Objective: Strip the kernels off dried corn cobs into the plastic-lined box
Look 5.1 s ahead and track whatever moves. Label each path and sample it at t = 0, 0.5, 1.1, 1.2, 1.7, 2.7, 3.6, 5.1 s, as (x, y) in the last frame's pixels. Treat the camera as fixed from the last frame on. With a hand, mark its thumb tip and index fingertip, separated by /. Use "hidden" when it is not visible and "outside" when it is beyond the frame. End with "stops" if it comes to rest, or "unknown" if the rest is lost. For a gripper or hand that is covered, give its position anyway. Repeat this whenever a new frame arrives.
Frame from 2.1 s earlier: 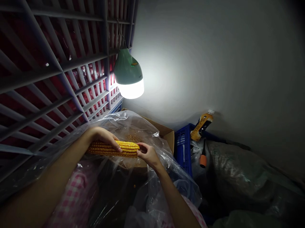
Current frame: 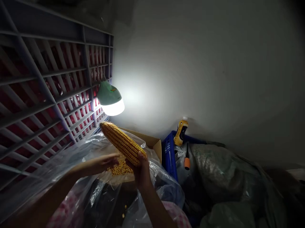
dried yellow corn cob: (123, 143) (117, 162) (115, 149) (115, 149) (113, 146) (114, 147) (115, 147) (118, 150)
left hand: (119, 154)/(121, 157) (120, 141)/(122, 146) (121, 134)/(119, 136) (120, 133)/(118, 135) (120, 132)/(117, 133) (122, 133)/(118, 133) (123, 133)/(119, 133) (126, 135)/(122, 134)
right hand: (138, 153)/(138, 151) (126, 181)/(121, 170) (118, 169)/(120, 162) (117, 169)/(119, 161) (117, 166)/(118, 162) (116, 167)/(116, 164) (118, 165)/(118, 163) (118, 170)/(119, 165)

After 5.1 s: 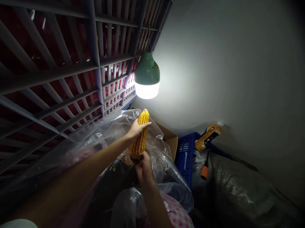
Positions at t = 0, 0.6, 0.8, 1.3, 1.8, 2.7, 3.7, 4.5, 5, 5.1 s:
left hand: (152, 122)/(146, 120) (148, 117)/(146, 119) (149, 118)/(146, 120) (148, 117)/(146, 118) (146, 116)/(146, 119) (151, 119)/(147, 120) (154, 121)/(149, 121) (149, 116)/(150, 121) stops
right hand: (138, 155)/(139, 150) (146, 153)/(145, 146) (144, 155)/(144, 147) (148, 151)/(145, 149) (147, 154)/(145, 148) (147, 152)/(145, 148) (146, 152)/(144, 150) (148, 153)/(148, 146) (152, 150)/(149, 148) (152, 150)/(149, 148)

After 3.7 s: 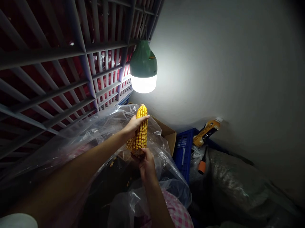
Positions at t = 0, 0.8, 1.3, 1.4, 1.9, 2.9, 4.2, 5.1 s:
left hand: (151, 117)/(146, 117) (146, 112)/(147, 117) (146, 111)/(147, 117) (147, 112)/(147, 117) (147, 111)/(147, 116) (154, 117)/(151, 118) (147, 112)/(148, 117) (148, 113)/(148, 118)
right hand: (143, 148)/(141, 146) (145, 149)/(144, 142) (149, 147)/(146, 144) (149, 147)/(146, 144) (150, 148)/(147, 145) (147, 149)/(145, 148) (146, 151)/(146, 141) (146, 153)/(147, 143)

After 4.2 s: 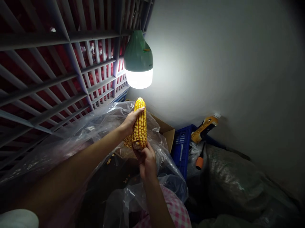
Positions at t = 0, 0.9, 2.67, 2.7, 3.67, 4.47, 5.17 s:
right hand: (142, 148)/(142, 138) (142, 150)/(143, 140) (140, 150)/(142, 140) (141, 150)/(143, 139) (144, 142)/(141, 138) (142, 140)/(140, 135) (142, 141)/(139, 137)

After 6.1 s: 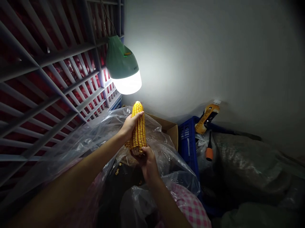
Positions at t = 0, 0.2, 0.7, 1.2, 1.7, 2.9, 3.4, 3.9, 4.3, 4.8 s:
right hand: (143, 148)/(141, 144) (142, 149)/(141, 145) (144, 152)/(142, 142) (143, 152)/(143, 144) (142, 150)/(141, 143) (146, 145)/(143, 143) (146, 146)/(144, 142) (143, 149)/(142, 142) (145, 144)/(142, 140) (150, 140)/(145, 139)

